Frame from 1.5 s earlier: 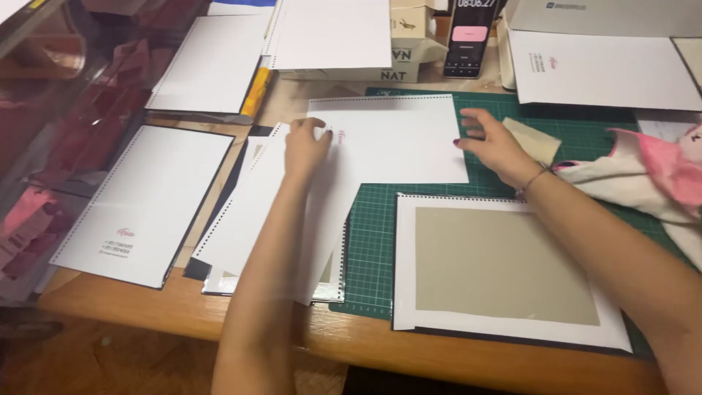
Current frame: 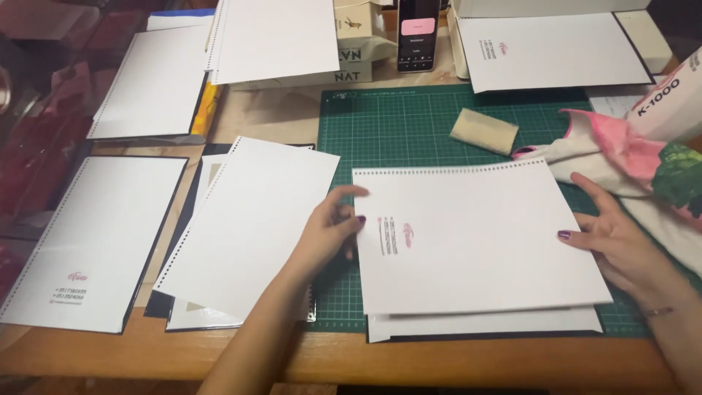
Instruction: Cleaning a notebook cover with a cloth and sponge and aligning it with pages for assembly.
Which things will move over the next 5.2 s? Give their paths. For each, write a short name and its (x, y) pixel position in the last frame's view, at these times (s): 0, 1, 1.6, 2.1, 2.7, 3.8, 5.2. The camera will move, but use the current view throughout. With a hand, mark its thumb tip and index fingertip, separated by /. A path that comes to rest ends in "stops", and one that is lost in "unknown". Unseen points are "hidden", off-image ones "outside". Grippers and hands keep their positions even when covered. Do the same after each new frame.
white punched sheet with pink logo: (474, 239) (491, 265) (489, 263) (488, 264) (484, 264) (473, 264) (472, 260)
dark-edged notebook cover board: (480, 274) (486, 261) (484, 257) (485, 258) (482, 258) (477, 257) (476, 257)
left hand: (359, 221)/(367, 197) (374, 238)/(385, 223) (367, 233)/(370, 215) (378, 240)/(365, 212) (375, 239)/(366, 214) (373, 238)/(366, 213) (371, 228)/(366, 203)
right hand: (565, 238)/(571, 176) (566, 216)/(583, 194) (560, 215)/(577, 191) (558, 216)/(575, 192) (555, 215)/(570, 194) (554, 218)/(548, 201) (579, 207)/(601, 188)

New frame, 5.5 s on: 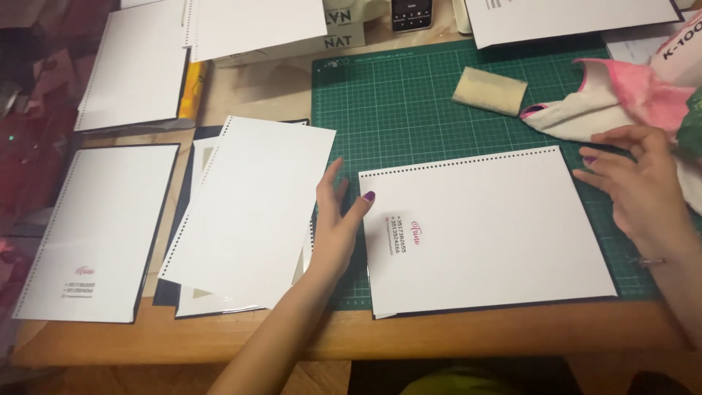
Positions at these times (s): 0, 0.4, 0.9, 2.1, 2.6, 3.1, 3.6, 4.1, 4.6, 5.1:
white punched sheet with pink logo: (478, 233) (491, 226) (470, 142) (458, 138) (459, 139) (462, 143) (463, 143) (459, 144) (464, 147) (466, 151)
dark-edged notebook cover board: (480, 235) (494, 228) (472, 145) (461, 140) (462, 141) (464, 145) (466, 145) (462, 146) (466, 149) (468, 153)
left hand: (366, 196)/(341, 161) (365, 200)/(340, 165) (331, 110)/(330, 95) (331, 127)/(342, 124) (336, 127)/(344, 127) (327, 124)/(332, 144) (327, 124)/(334, 141) (323, 124)/(323, 147) (327, 126)/(329, 142) (329, 128)/(333, 142)
right hand: (590, 162)/(613, 138) (590, 149)/(584, 126) (577, 53)/(595, 10) (558, 48)/(556, 9) (560, 48)/(555, 11) (559, 50)/(554, 14) (563, 48)/(558, 12) (556, 50)/(549, 17) (558, 39)/(557, 11) (559, 38)/(560, 6)

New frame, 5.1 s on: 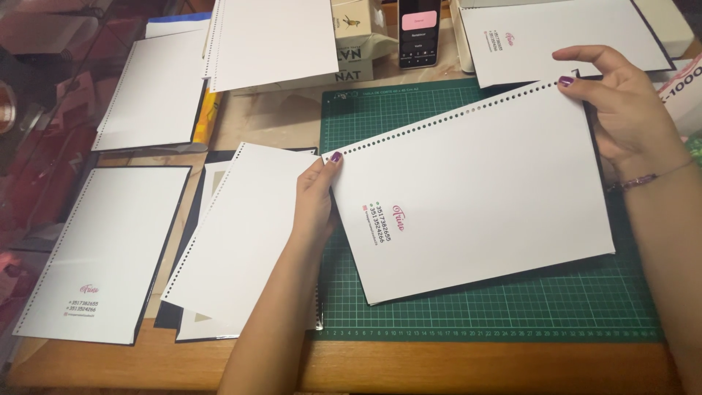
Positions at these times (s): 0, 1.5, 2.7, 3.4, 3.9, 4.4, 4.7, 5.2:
white punched sheet with pink logo: (469, 188) (448, 236) stops
dark-edged notebook cover board: (472, 190) (451, 238) stops
flat beige sponge pad: hidden (491, 128) (491, 128) (491, 128) (491, 128) (491, 128) (487, 126) (447, 168)
white, pink and green cloth: hidden (652, 141) (618, 152) (618, 152) (653, 155) (644, 152) (606, 151) (606, 151)
left hand: (338, 158)/(341, 172) (447, 239)/(437, 207) (432, 232)/(433, 213) (434, 235)/(436, 206) stops
right hand: (558, 84)/(558, 55) (527, 144)/(515, 135) (395, 198)/(373, 183) (485, 198)/(453, 177) (519, 149)/(513, 137) (531, 136)/(518, 120) (483, 137)/(489, 93) (451, 177)/(429, 146)

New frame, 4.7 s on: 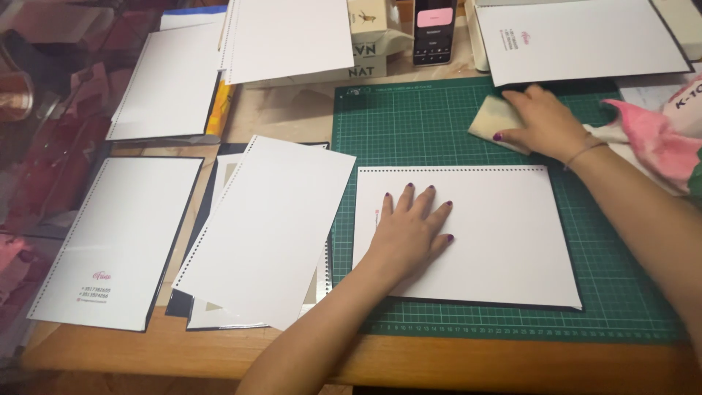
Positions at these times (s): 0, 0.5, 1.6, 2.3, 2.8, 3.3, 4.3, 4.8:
flat beige sponge pad: (501, 124) (461, 165) (381, 149) (495, 159) (516, 153) (508, 151) (386, 161) (424, 116)
right hand: (496, 136)/(504, 92) (464, 174)/(442, 143) (381, 156)/(362, 130) (492, 171)/(489, 152) (511, 162)/(507, 150) (503, 162)/(491, 139) (387, 171)/(365, 147) (424, 120)/(427, 96)

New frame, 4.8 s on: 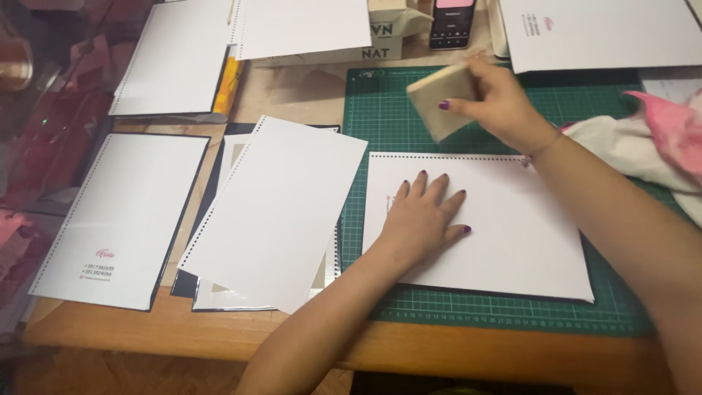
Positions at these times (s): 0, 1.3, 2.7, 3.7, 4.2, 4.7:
white punched sheet with pink logo: (472, 223) (483, 212) (475, 209) stops
dark-edged notebook cover board: (474, 225) (486, 215) (477, 211) stops
flat beige sponge pad: (445, 101) (605, 101) (441, 205) (414, 196) (417, 196) (392, 162)
left hand: (468, 229)/(461, 191) (521, 282)/(541, 238) (449, 156)/(465, 107) (454, 157)/(468, 110) (439, 154)/(461, 98) (401, 156)/(421, 101)
right hand: (443, 105)/(447, 80) (605, 93)/(623, 72) (461, 208)/(446, 202) (426, 200)/(412, 196) (432, 207)/(418, 199) (397, 169)/(384, 160)

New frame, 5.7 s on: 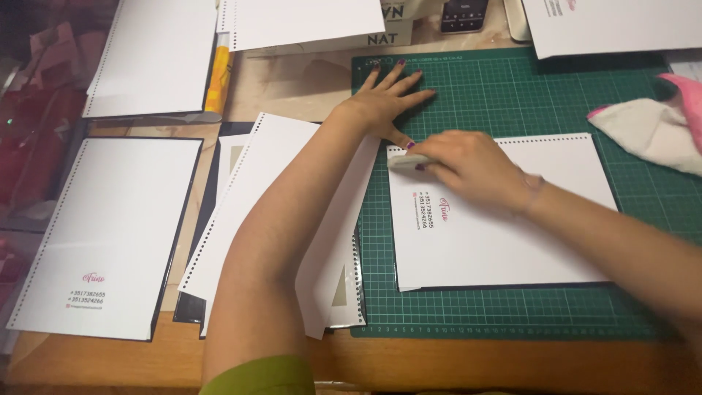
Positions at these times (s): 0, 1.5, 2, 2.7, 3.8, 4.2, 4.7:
flat beige sponge pad: (412, 162) (463, 163) (462, 174) (414, 290) (424, 290) (429, 231) (476, 232)
left hand: (411, 151)/(433, 91) (432, 150)/(461, 87) (449, 181)/(481, 145) (466, 164)/(493, 150) (467, 163)/(490, 154) stops
right hand: (427, 167)/(406, 157) (464, 163)/(452, 151) (461, 177)/(452, 154) (428, 290)/(407, 282) (432, 288)/(419, 288) (440, 226)/(424, 231) (494, 234)/(476, 232)

